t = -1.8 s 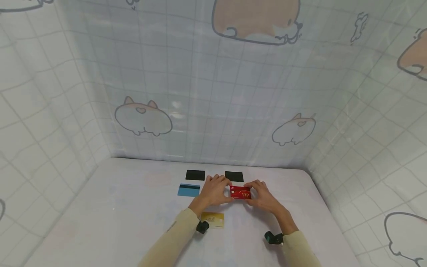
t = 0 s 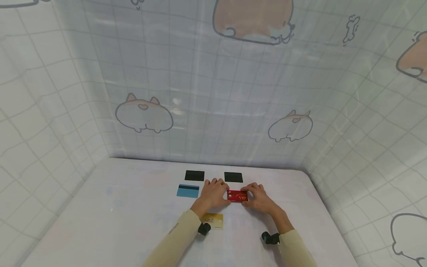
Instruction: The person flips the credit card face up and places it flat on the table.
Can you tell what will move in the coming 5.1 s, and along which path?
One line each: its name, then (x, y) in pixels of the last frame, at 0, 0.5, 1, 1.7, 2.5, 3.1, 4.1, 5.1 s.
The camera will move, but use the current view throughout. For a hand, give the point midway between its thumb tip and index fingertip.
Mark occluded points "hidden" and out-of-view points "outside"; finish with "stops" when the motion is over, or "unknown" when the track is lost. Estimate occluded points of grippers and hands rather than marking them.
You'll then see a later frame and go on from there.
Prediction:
left hand: (224, 198) (224, 196) (211, 181) (198, 189) (199, 193) (200, 194) (203, 193) (206, 195)
right hand: (236, 199) (235, 198) (228, 193) (220, 193) (214, 194) stops

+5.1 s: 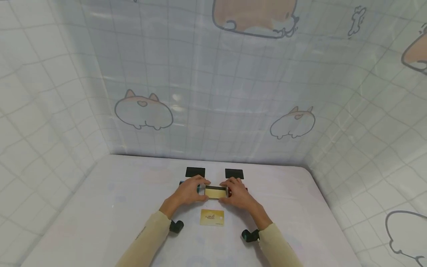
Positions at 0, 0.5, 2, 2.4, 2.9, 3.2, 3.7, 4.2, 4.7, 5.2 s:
gold credit card: (216, 192) (217, 190) (221, 187) (222, 187) (221, 185) (220, 183) (219, 186) (219, 187) (219, 187) (219, 191)

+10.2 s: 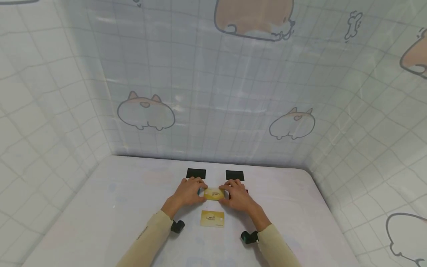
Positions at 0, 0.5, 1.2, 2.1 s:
left hand: (201, 195) (201, 195) (201, 195) (194, 190)
right hand: (213, 196) (213, 196) (213, 196) (200, 198)

